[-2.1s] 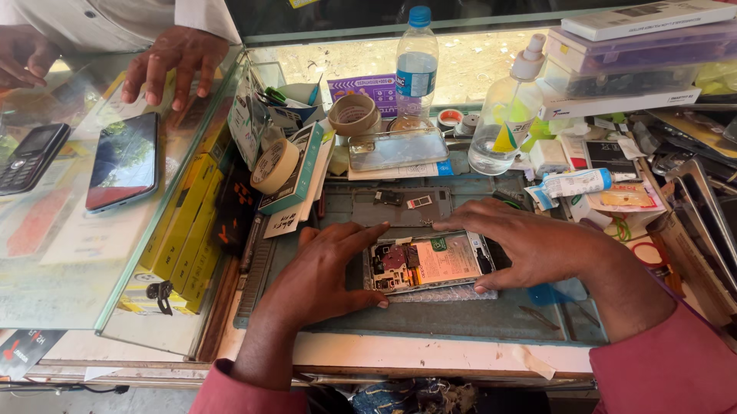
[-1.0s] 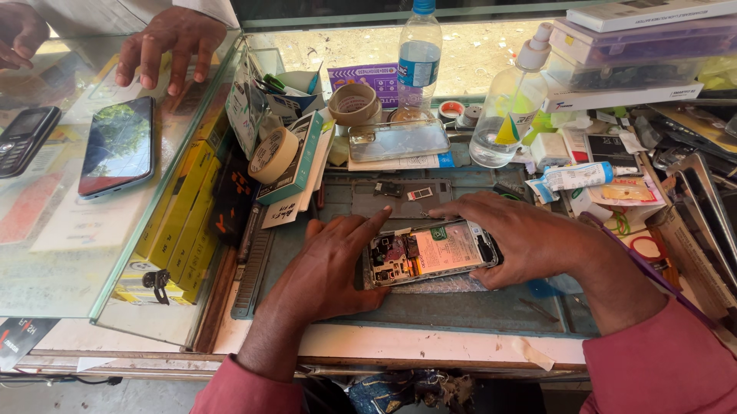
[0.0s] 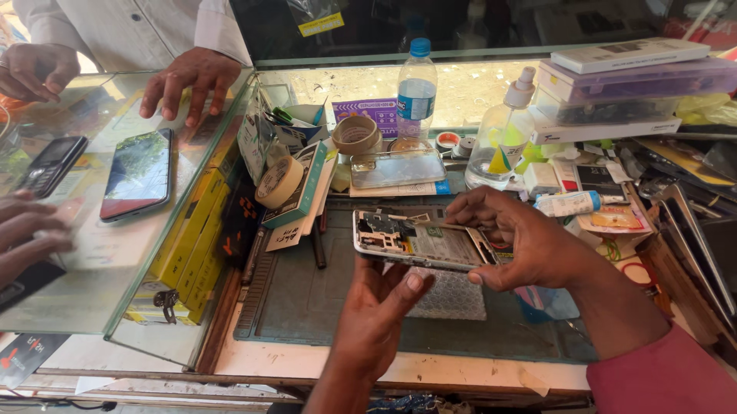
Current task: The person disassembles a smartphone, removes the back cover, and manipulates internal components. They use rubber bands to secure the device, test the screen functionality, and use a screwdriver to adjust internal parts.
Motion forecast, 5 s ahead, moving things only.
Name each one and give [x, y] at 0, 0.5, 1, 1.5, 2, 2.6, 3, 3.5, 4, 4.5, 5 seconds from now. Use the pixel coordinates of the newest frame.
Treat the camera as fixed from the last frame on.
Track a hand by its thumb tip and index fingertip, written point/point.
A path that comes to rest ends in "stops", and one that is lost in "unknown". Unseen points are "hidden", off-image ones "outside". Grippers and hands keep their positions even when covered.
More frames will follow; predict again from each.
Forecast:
opened smartphone with exposed battery: [424, 243] [418, 243] [412, 242] [413, 246] [412, 248] [391, 241] [389, 239] [392, 242] [392, 242] [393, 244] [394, 266]
left hand: [418, 276]/[391, 227] [399, 258]/[395, 220] [336, 266]/[403, 217] [346, 259]/[401, 214] [376, 246]/[397, 218] [349, 239]/[384, 211] [384, 232]/[384, 211] [385, 241]/[388, 203] [381, 242]/[383, 199] [373, 240]/[383, 225] [414, 261]/[400, 241]
right hand: [477, 282]/[454, 215] [464, 282]/[442, 232] [454, 284]/[437, 217] [448, 293]/[433, 223] [453, 303]/[426, 222] [431, 280]/[403, 234] [431, 282]/[401, 233] [460, 223]/[463, 258] [464, 231]/[458, 269] [448, 254]/[452, 279] [445, 317]/[484, 300]

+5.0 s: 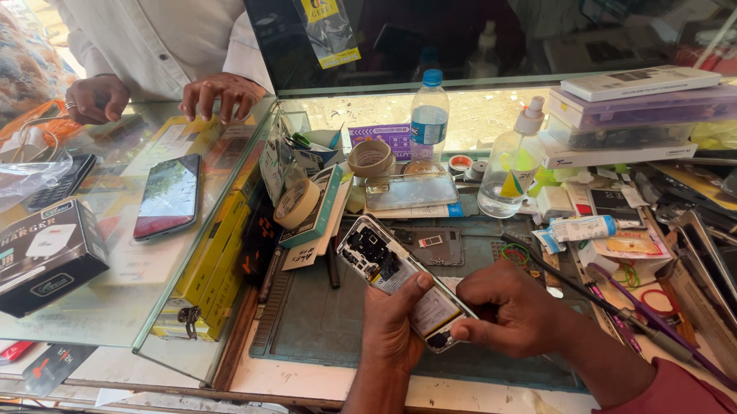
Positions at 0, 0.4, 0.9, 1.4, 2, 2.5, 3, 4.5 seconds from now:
opened smartphone with exposed battery: [405, 283] [413, 290] [426, 290] [422, 289] [417, 290] [414, 293] [415, 295] [448, 302]
left hand: [425, 278]/[411, 258] [430, 290]/[419, 269] [463, 306]/[452, 281] [459, 306]/[450, 278] [454, 299]/[447, 278] [445, 303]/[439, 281] [447, 304]/[440, 283] [474, 334]/[456, 311]
right hand: [455, 334]/[495, 318] [461, 355]/[494, 332] [468, 287]/[474, 302] [455, 280]/[451, 283] [457, 274]/[452, 282] [457, 286]/[443, 282] [456, 289]/[451, 289] [490, 250]/[465, 256]

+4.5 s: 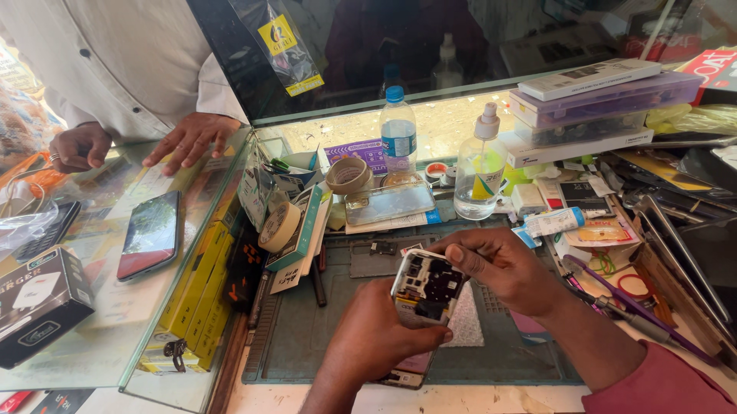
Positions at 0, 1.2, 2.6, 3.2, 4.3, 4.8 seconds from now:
opened smartphone with exposed battery: [419, 308] [413, 298] [407, 305] [400, 308] [381, 338] [375, 338]
left hand: [445, 337]/[429, 317] [407, 322]/[395, 298] [371, 303]/[372, 309] [357, 304]/[366, 297] [374, 354]/[376, 319] [370, 350]/[374, 323]
right hand: [453, 253]/[432, 261] [432, 286]/[426, 281] [446, 286]/[431, 283] [447, 288]/[433, 284] [393, 341]/[390, 326] [387, 343]/[387, 330]

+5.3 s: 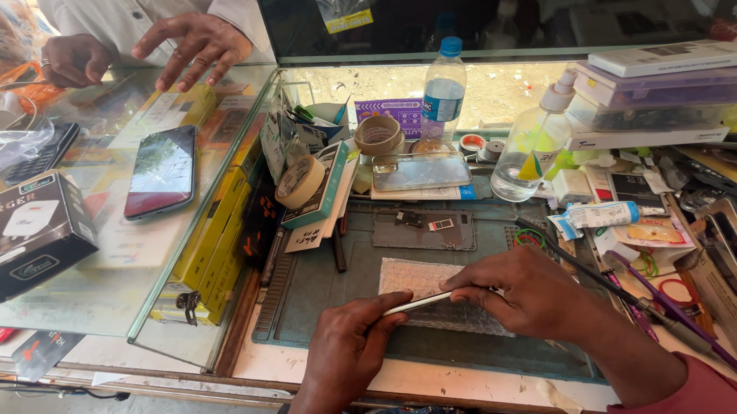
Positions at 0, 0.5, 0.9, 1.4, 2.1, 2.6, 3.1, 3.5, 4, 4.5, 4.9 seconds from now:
opened smartphone with exposed battery: [424, 302] [436, 287] [434, 276] [467, 269] [460, 270] [455, 251] [462, 271] [464, 276] [463, 278] [459, 245] [456, 246]
left hand: [401, 314]/[407, 294] [397, 304]/[403, 287] [381, 285]/[387, 277] [414, 283]/[424, 271] [433, 268]/[439, 269] [429, 249]/[435, 243] [418, 210]/[432, 222] [437, 231]/[444, 229] [413, 232]/[431, 225] [437, 244]/[431, 224] [435, 254]/[448, 232]
right hand: [459, 299]/[450, 291] [497, 282]/[468, 266] [496, 266]/[465, 228] [509, 239]/[486, 234] [509, 219]/[491, 245] [471, 259]/[453, 246] [469, 279]/[457, 269] [473, 287]/[490, 285] [494, 316]/[436, 285] [465, 277]/[449, 224] [469, 296]/[442, 226]

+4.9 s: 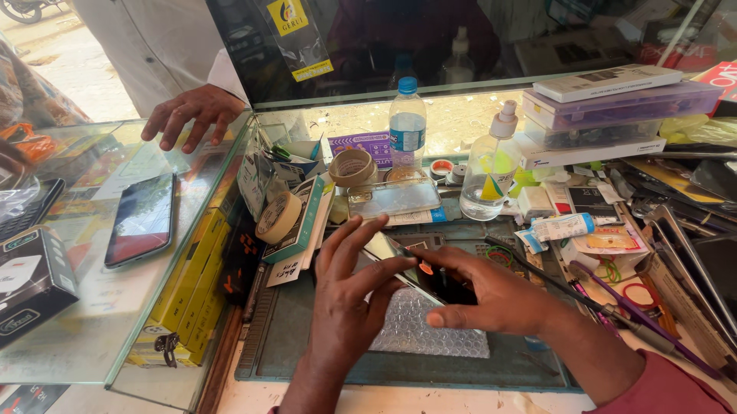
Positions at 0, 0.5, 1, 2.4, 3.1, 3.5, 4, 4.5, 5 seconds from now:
opened smartphone with exposed battery: [420, 273] [427, 279] [421, 288] [423, 309] [427, 313] [423, 305] [416, 311] [405, 329] [395, 326]
left hand: [400, 281]/[407, 260] [382, 275]/[380, 260] [378, 293]/[374, 279] [393, 312]/[392, 299] [414, 319]/[411, 310] [397, 312]/[397, 299] [399, 313]/[398, 299] [401, 335]/[401, 321] [395, 332]/[395, 319]
right hand: [435, 320]/[412, 253] [433, 301]/[415, 261] [434, 314]/[412, 270] [434, 321]/[422, 302] [439, 323]/[430, 311] [440, 312]/[429, 296] [422, 317]/[425, 306] [431, 343]/[419, 329] [427, 345]/[414, 327]

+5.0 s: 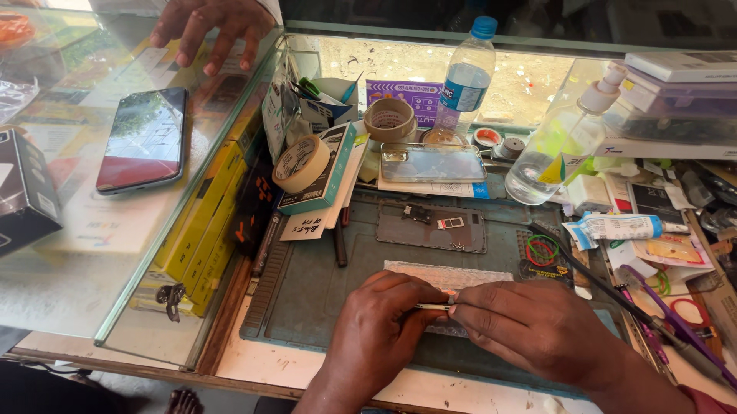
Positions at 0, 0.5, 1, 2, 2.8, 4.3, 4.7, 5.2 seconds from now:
opened smartphone with exposed battery: [438, 307] [462, 295] [460, 308] [465, 311] [467, 315] [474, 323] [474, 323] [484, 334]
small beige piece of tape: hidden [438, 287] [438, 296] [444, 301] [473, 287] [474, 285] [476, 285] [491, 267]
left hand: [437, 314]/[440, 299] [449, 296]/[446, 282] [449, 306]/[446, 294] [452, 317]/[455, 270] [455, 311]/[451, 293] [465, 320]/[458, 307] [467, 323]/[460, 310] [468, 338]/[464, 321]
right hand: [470, 333]/[459, 312] [471, 306]/[469, 285] [468, 319]/[464, 297] [475, 317]/[469, 284] [486, 298]/[476, 265] [486, 305]/[476, 283] [482, 292]/[490, 281] [498, 263]/[497, 270]

